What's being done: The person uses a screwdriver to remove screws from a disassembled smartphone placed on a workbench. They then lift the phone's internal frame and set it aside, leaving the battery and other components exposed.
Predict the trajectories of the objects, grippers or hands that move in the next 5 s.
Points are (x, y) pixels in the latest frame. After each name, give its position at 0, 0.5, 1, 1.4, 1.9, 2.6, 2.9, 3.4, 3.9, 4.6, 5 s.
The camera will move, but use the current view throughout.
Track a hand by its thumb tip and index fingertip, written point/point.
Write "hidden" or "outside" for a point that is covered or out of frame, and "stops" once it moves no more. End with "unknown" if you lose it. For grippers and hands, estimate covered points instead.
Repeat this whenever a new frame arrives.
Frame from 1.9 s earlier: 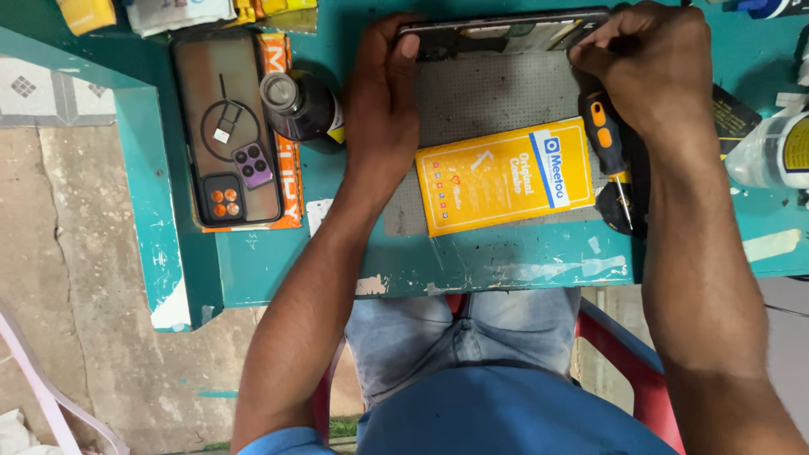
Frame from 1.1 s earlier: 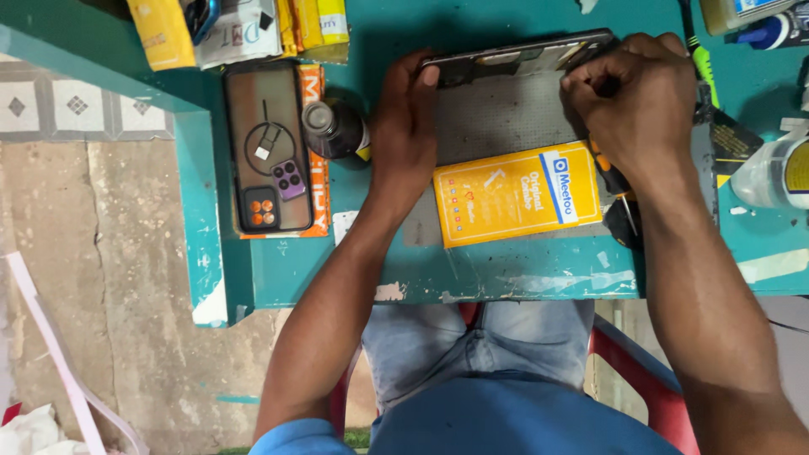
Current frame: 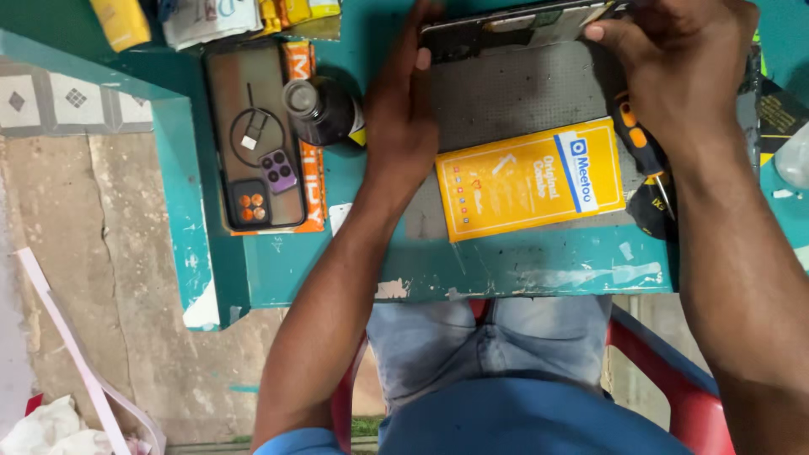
disassembled smartphone with exposed battery: (523, 29) (534, 21) (523, 35) (524, 37) (527, 39) (526, 31) (518, 36) stops
left hand: (422, 65)/(423, 23) (430, 73)/(420, 24) (440, 73)/(417, 54) (439, 68)/(422, 58) (439, 75)/(429, 65) (451, 96)/(443, 91) (439, 89)/(424, 76) (429, 80)/(413, 35) stops
right hand: (601, 30)/(616, 20) (612, 12)/outside (600, 41)/(618, 18) (601, 41)/(610, 19) (605, 37)/(617, 30) (609, 28)/(611, 20) (606, 20)/(602, 12) (605, 27)/(610, 23) (600, 33)/(608, 27) (602, 37)/(615, 16) (601, 41)/(614, 17)

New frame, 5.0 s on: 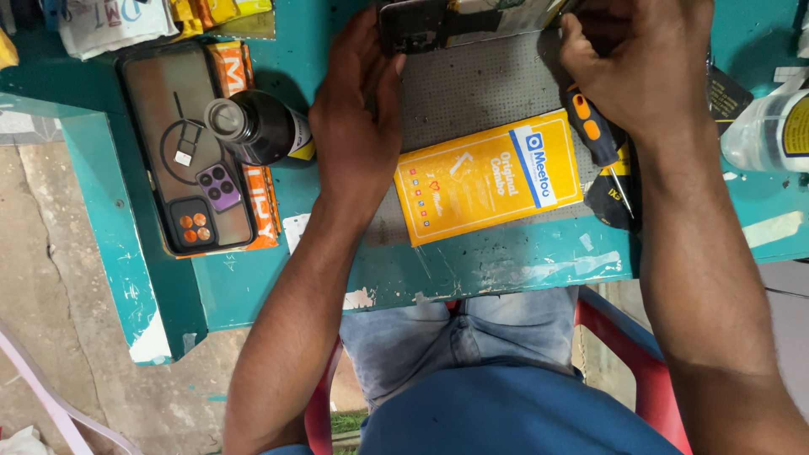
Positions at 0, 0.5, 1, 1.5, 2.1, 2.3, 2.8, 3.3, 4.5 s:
disassembled smartphone with exposed battery: (477, 20) (486, 29) (484, 23) (494, 21) (489, 28) (493, 26) (492, 22) (495, 20) (486, 17)
left hand: (393, 64)/(370, 18) (399, 61)/(378, 24) (417, 67)/(422, 28) (406, 78)/(439, 27) (410, 76)/(446, 20) (410, 77)/(447, 15) (410, 78)/(443, 29) (408, 80)/(445, 24) (391, 91)/(443, 14)
right hand: (570, 21)/outside (568, 16)/outside (574, 20)/outside (574, 53)/(563, 26) (572, 52)/(556, 32) (571, 55)/(558, 33) (577, 42)/(559, 21) (572, 33)/(571, 17) (581, 30)/(574, 19)

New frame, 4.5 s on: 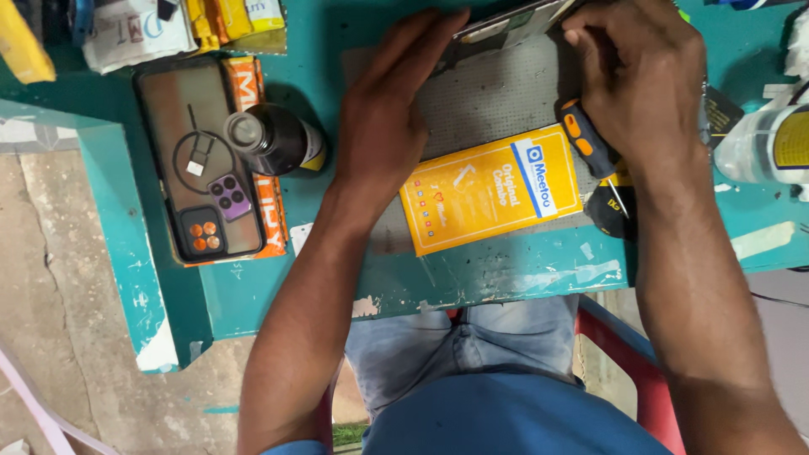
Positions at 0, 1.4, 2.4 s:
disassembled smartphone with exposed battery: (496, 28) (506, 50) (544, 121)
left hand: (401, 100)/(454, 26) (401, 103)/(452, 46) (438, 137)/(456, 94)
right hand: (588, 40)/(582, 29) (600, 25)/outside (647, 69)/(659, 40)

